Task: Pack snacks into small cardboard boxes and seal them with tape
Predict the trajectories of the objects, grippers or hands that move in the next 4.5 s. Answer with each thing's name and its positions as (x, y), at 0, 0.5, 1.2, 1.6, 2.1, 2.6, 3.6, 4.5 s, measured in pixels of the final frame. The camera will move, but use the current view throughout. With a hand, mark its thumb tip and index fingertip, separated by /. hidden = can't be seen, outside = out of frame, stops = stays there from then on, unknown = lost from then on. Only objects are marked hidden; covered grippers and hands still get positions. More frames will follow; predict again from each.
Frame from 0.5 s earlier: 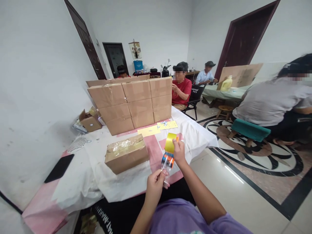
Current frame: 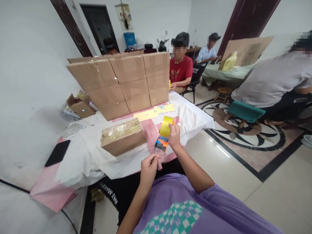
orange tape dispenser with yellow roll: (164, 134) (165, 138) (167, 140) (167, 141) stops
strip of clear tape: (159, 154) (160, 161) (161, 165) (162, 163) (162, 162) (161, 162) stops
left hand: (159, 154)/(161, 162) (160, 156)/(164, 162) (160, 156)/(163, 167) (160, 156)/(163, 167) (159, 156)/(164, 163) (158, 157)/(162, 168) (163, 159)/(162, 166) (163, 160)/(161, 166)
right hand: (169, 122)/(168, 128) (172, 125)/(167, 129) (173, 127)/(171, 131) (175, 128)/(172, 132) (173, 128)/(171, 133) (172, 130)/(170, 134) stops

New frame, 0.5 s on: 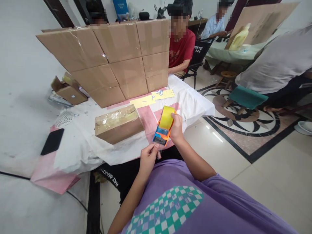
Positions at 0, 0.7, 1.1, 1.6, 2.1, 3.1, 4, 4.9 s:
orange tape dispenser with yellow roll: (164, 126) (166, 129) (166, 129) (164, 129) (163, 131) (162, 130) (163, 130) (158, 132)
right hand: (172, 112)/(166, 117) (173, 114)/(170, 118) (174, 116)/(171, 120) (173, 116)/(170, 120) (171, 118)/(169, 121) (171, 117)/(169, 121) (171, 118)/(169, 122) (163, 122)/(157, 123)

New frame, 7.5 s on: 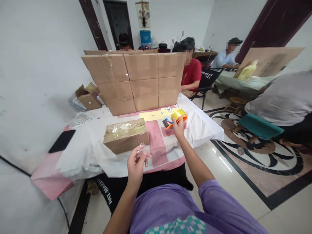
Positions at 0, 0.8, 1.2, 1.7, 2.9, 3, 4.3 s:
strip of clear tape: (143, 151) (133, 147) (134, 154) (135, 149) (135, 126) stops
left hand: (146, 151)/(145, 148) (139, 147)/(137, 142) (140, 156)/(136, 145) (135, 155)/(129, 143) (138, 142)/(134, 132) (139, 141)/(135, 131) (144, 143)/(139, 135)
right hand: (174, 119)/(175, 120) (165, 132)/(163, 132) (135, 148)/(133, 149) (133, 152)/(128, 143) (139, 122)/(134, 118) (139, 122)/(133, 119) (163, 111)/(162, 112)

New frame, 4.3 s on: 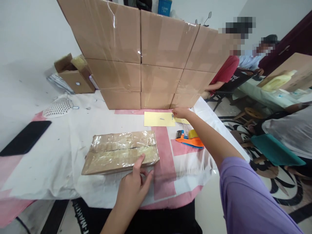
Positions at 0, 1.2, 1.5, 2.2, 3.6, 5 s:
small cardboard box: (122, 153) (125, 150) (126, 150) stops
small blue-edged white label: hidden (164, 139) (167, 143) (160, 140) (157, 145) (158, 141)
left hand: (150, 172)/(143, 155) (144, 169)/(134, 154) stops
right hand: (175, 115)/(174, 116) (163, 133)/(165, 140) (165, 137)/(163, 137) (161, 137)/(160, 137) (156, 143)/(156, 141) (159, 143)/(158, 143)

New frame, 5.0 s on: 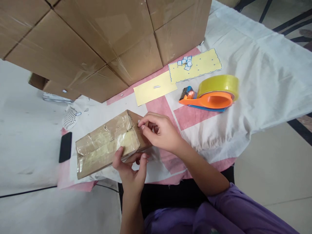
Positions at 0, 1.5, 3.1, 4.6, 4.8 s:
small blue-edged white label: (140, 127) (140, 130) (153, 128) (137, 135) (138, 133)
right hand: (144, 127)/(140, 129) (143, 131)/(135, 129) (158, 126)/(153, 126) (135, 131)/(136, 132) (135, 130)/(138, 129)

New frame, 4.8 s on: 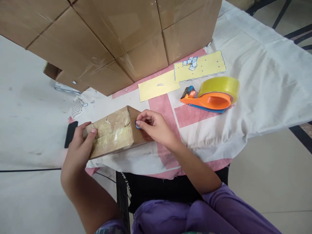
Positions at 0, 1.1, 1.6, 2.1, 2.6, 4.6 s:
small cardboard box: (118, 132) (120, 131) (123, 130) (122, 129) (123, 129) (248, 6)
right hand: (136, 122)/(138, 122) (137, 129)/(136, 131) (137, 127)/(138, 124) (136, 126)/(134, 123) (143, 127)/(141, 105) (243, 71)/(251, 63)

